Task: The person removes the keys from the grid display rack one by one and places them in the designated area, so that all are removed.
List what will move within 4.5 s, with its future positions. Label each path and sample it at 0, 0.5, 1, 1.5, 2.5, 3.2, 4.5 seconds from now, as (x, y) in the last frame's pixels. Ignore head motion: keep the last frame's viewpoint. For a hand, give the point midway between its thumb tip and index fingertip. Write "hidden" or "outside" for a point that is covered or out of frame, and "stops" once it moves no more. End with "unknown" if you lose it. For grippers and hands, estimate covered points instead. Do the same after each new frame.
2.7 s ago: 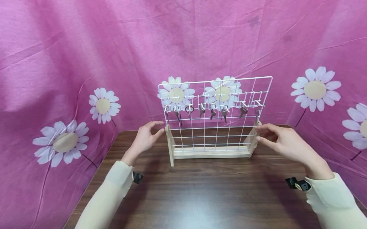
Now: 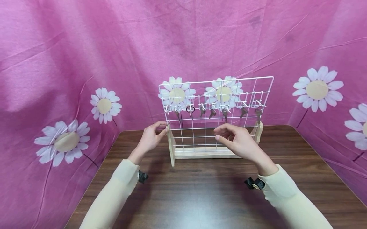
right hand: (219, 136) (213, 135) (207, 131) (201, 128) (187, 125) (179, 122) (172, 116)

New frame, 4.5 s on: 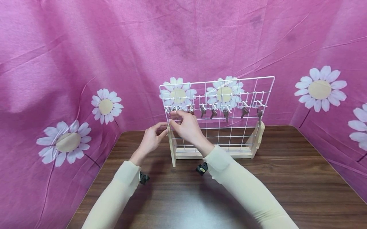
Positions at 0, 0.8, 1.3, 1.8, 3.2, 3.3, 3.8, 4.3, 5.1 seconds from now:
silver key on a ring: (169, 114) (167, 116) (166, 119) (166, 121) (173, 138) (173, 140) (174, 150) (174, 159) (176, 171)
right hand: (172, 117) (170, 117) (171, 119) (171, 120) (178, 137) (179, 139) (179, 149) (180, 157) (181, 170)

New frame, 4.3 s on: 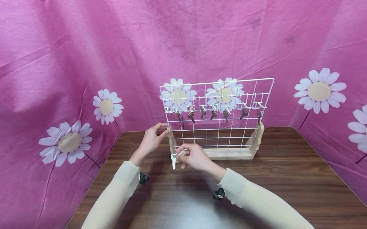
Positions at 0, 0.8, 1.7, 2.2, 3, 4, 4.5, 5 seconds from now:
silver key on a ring: (174, 160) (176, 171) (177, 179) (179, 182) stops
right hand: (180, 158) (180, 170) (182, 179) (185, 181) (185, 182) (185, 175) (183, 165) (182, 154)

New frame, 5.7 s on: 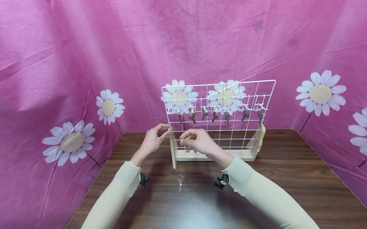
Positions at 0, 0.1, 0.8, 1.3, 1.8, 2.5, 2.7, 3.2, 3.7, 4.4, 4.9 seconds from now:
silver key on a ring: (179, 116) (179, 116) (179, 116) (179, 116) (179, 116) (177, 116) (178, 117) (177, 118) (176, 121) (176, 127) (179, 132)
right hand: (184, 142) (184, 140) (185, 127) (185, 121) (184, 119) (181, 118) (181, 119) (181, 120) (182, 121) (181, 125) (184, 131)

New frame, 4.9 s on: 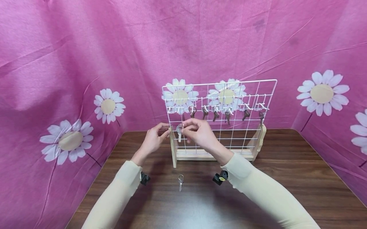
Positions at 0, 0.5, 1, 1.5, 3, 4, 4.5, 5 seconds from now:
silver key on a ring: (179, 132) (181, 140) (183, 150) (185, 160) (189, 179) (190, 183) stops
right hand: (184, 130) (185, 139) (187, 149) (189, 160) (193, 178) (196, 180) stops

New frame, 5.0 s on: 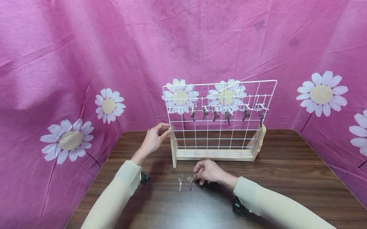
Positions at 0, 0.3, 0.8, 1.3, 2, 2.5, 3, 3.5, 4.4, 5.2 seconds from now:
right hand: (197, 177) (198, 173) (197, 166) (195, 158) (195, 137) (195, 129) (197, 121) (197, 119) (195, 118) (198, 120)

